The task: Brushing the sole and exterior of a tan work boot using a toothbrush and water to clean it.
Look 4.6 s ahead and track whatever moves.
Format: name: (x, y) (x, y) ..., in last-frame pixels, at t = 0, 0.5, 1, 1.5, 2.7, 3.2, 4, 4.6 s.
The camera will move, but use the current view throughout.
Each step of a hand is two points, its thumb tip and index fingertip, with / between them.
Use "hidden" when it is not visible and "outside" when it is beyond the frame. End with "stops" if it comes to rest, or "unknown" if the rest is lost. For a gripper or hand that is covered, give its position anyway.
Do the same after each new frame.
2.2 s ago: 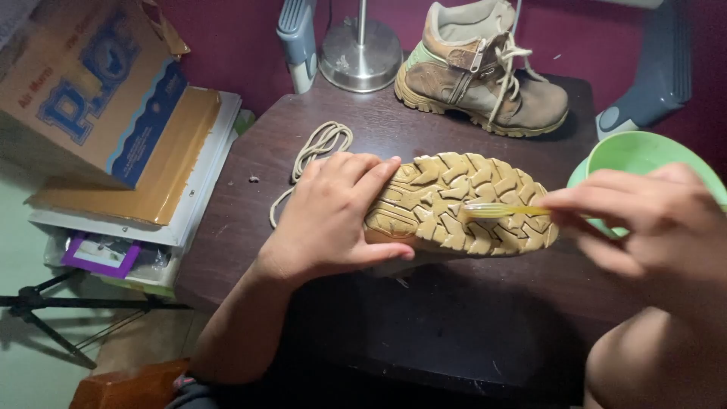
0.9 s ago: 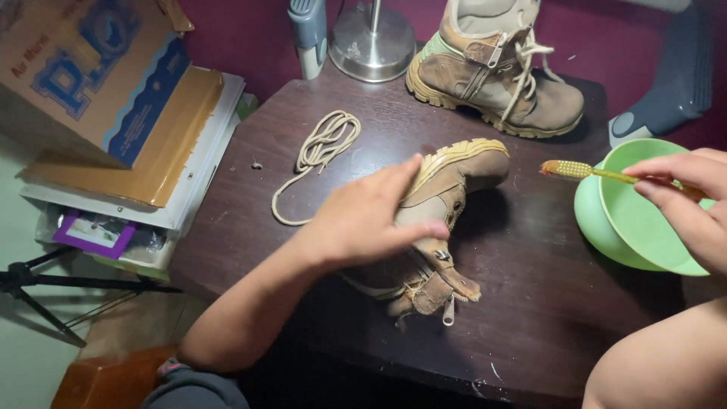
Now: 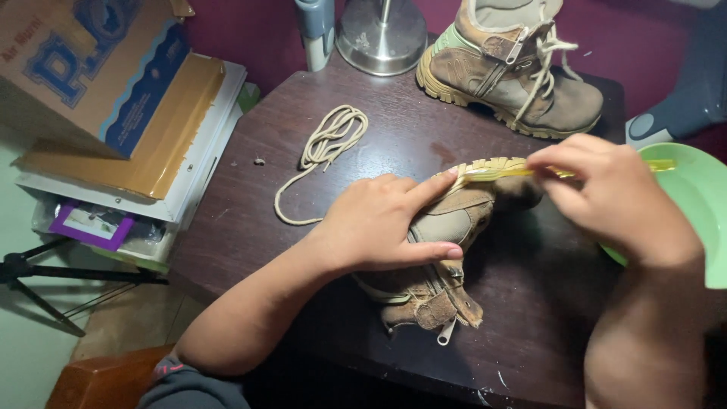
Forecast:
yellow toothbrush: (551, 170) (725, 200) (698, 177) (543, 176) (589, 167) (625, 165) (621, 177) (645, 176)
left hand: (458, 255)/(454, 171) (457, 248)/(435, 176) (454, 248)/(432, 184) (453, 246)/(440, 178) (451, 253)/(394, 212) (452, 254)/(396, 212) stops
right hand: (547, 179)/(528, 168) outside/(721, 199) (680, 180)/(670, 171) (528, 187)/(522, 172) (596, 168)/(585, 164) (635, 169)/(624, 159) (626, 175)/(614, 169) (655, 176)/(643, 168)

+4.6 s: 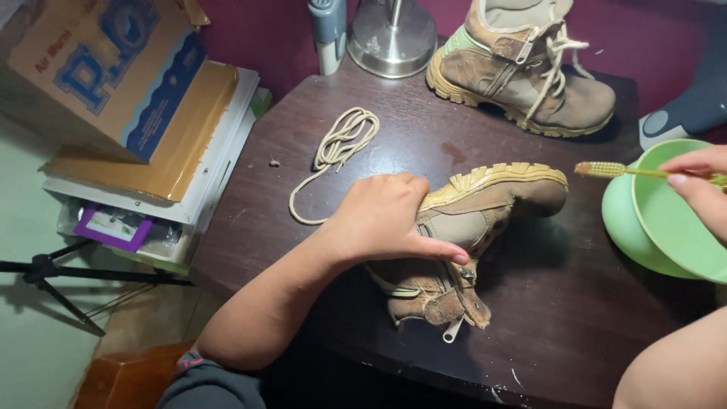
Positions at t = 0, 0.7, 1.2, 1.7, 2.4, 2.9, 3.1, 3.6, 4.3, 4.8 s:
unlaced tan work boot: (457, 229) (458, 230) (456, 228) (456, 227) (457, 232) (454, 238) (455, 239) (455, 238) (457, 238) (471, 241)
yellow toothbrush: (657, 174) (623, 167) (524, 186) (597, 162) (557, 181) (589, 188) (519, 192) (600, 183) (607, 189) (592, 177)
left hand: (464, 259)/(410, 210) (462, 259)/(414, 208) (461, 258)/(413, 209) (462, 255)/(408, 213) (459, 262)/(410, 212) (452, 268)/(409, 214) (451, 268)/(413, 214) (451, 267)/(409, 214) (444, 261)/(422, 209) (412, 289)/(404, 218)
right hand: (667, 174)/(654, 166) (627, 166)/(617, 163) (509, 190)/(502, 184) (574, 167)/(560, 157) (542, 192)/(530, 179) (591, 194)/(575, 182) (508, 203)/(500, 193) (596, 184)/(585, 178) (607, 186)/(595, 180) (598, 180)/(587, 172)

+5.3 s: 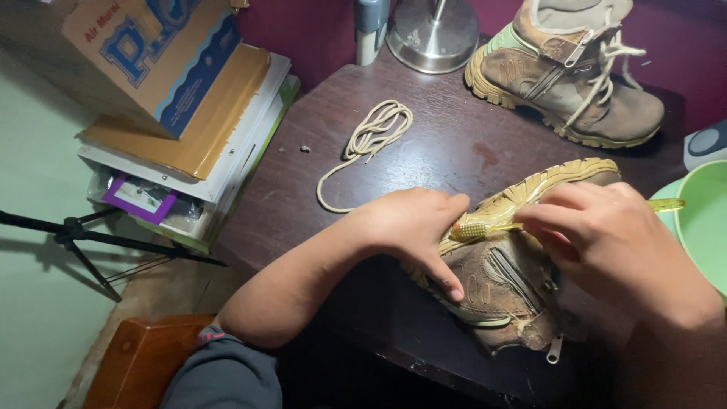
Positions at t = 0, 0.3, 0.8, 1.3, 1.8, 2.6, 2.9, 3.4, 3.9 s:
yellow toothbrush: (545, 220) (631, 211) (572, 236) (589, 214) (646, 188) (605, 205) (550, 259) (578, 226) (651, 199)
left hand: (458, 302)/(448, 226) (458, 303)/(495, 200) (452, 304)/(508, 191) stops
right hand: (542, 232)/(528, 224) (637, 215)/(622, 207) (590, 257)/(554, 236) (585, 233)/(554, 215) (651, 188)/(641, 180) (596, 210)/(591, 203) (539, 273)/(531, 271) (552, 241)/(550, 238) (644, 199)/(640, 196)

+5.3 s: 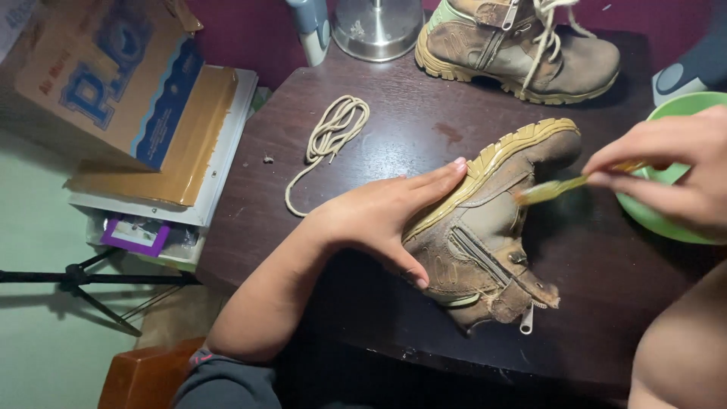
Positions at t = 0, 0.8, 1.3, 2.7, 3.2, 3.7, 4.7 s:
unlaced tan work boot: (479, 220) (480, 221) (478, 223) (470, 233) (477, 223) stops
yellow toothbrush: (595, 177) (595, 169) (568, 192) (527, 200) (578, 159) (576, 187) (601, 161)
right hand: (593, 177)/(585, 177) (586, 171)/(583, 170) (549, 206)/(528, 199) (505, 220)/(509, 225) (566, 164)/(563, 155) (567, 192)/(563, 187) (595, 159)/(592, 162)

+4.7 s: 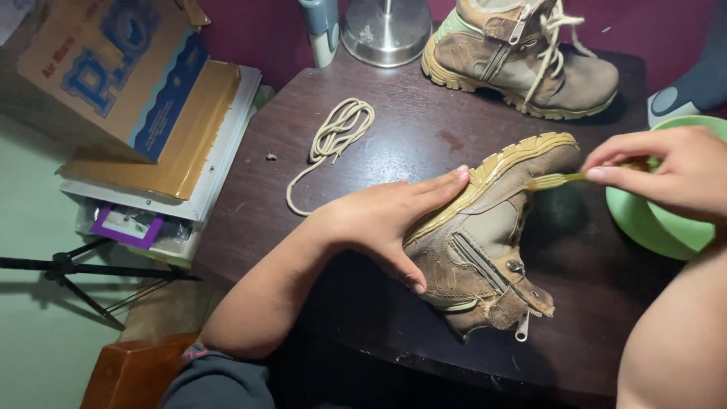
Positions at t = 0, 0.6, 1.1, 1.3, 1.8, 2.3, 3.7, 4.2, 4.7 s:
unlaced tan work boot: (477, 227) (482, 226) (467, 238) (463, 226) (452, 225) (462, 239) (476, 229) (470, 220) (447, 223)
yellow toothbrush: (600, 174) (597, 204) (529, 211) (518, 228) (492, 234) (517, 204) (536, 210) (480, 258) (479, 236)
left hand: (421, 293)/(467, 174) (421, 292)/(468, 174) (418, 294)/(468, 175) (400, 300)/(468, 181) (391, 297)/(467, 185) (380, 287)/(464, 191) (447, 200)/(440, 197) stops
right hand: (594, 172)/(591, 174) (604, 214)/(597, 200) (498, 232)/(504, 233) (495, 246)/(498, 252) (467, 253)/(466, 255) (485, 217)/(489, 224) (525, 213)/(527, 208) (466, 293)/(451, 281) (454, 266)/(452, 265)

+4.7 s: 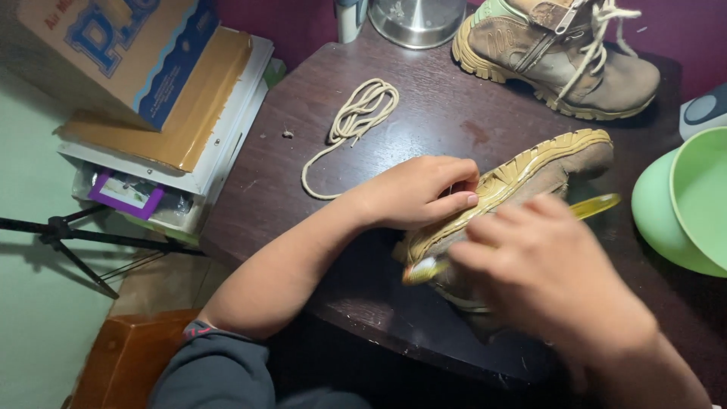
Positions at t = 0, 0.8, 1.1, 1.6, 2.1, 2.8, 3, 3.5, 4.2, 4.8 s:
unlaced tan work boot: (473, 223) (499, 222) stops
yellow toothbrush: (509, 240) (520, 265) (586, 235) (539, 271) (564, 246) (596, 231) (569, 253) (607, 245) (625, 192) (557, 245)
right hand: (479, 268)/(477, 268) (492, 299)/(482, 294) (579, 239)/(577, 229) (522, 306)/(500, 296) (564, 252)/(562, 245) (575, 246)/(569, 240) (547, 292)/(535, 295) (600, 249)/(595, 242) (619, 192)/(614, 189) (522, 263)/(539, 276)

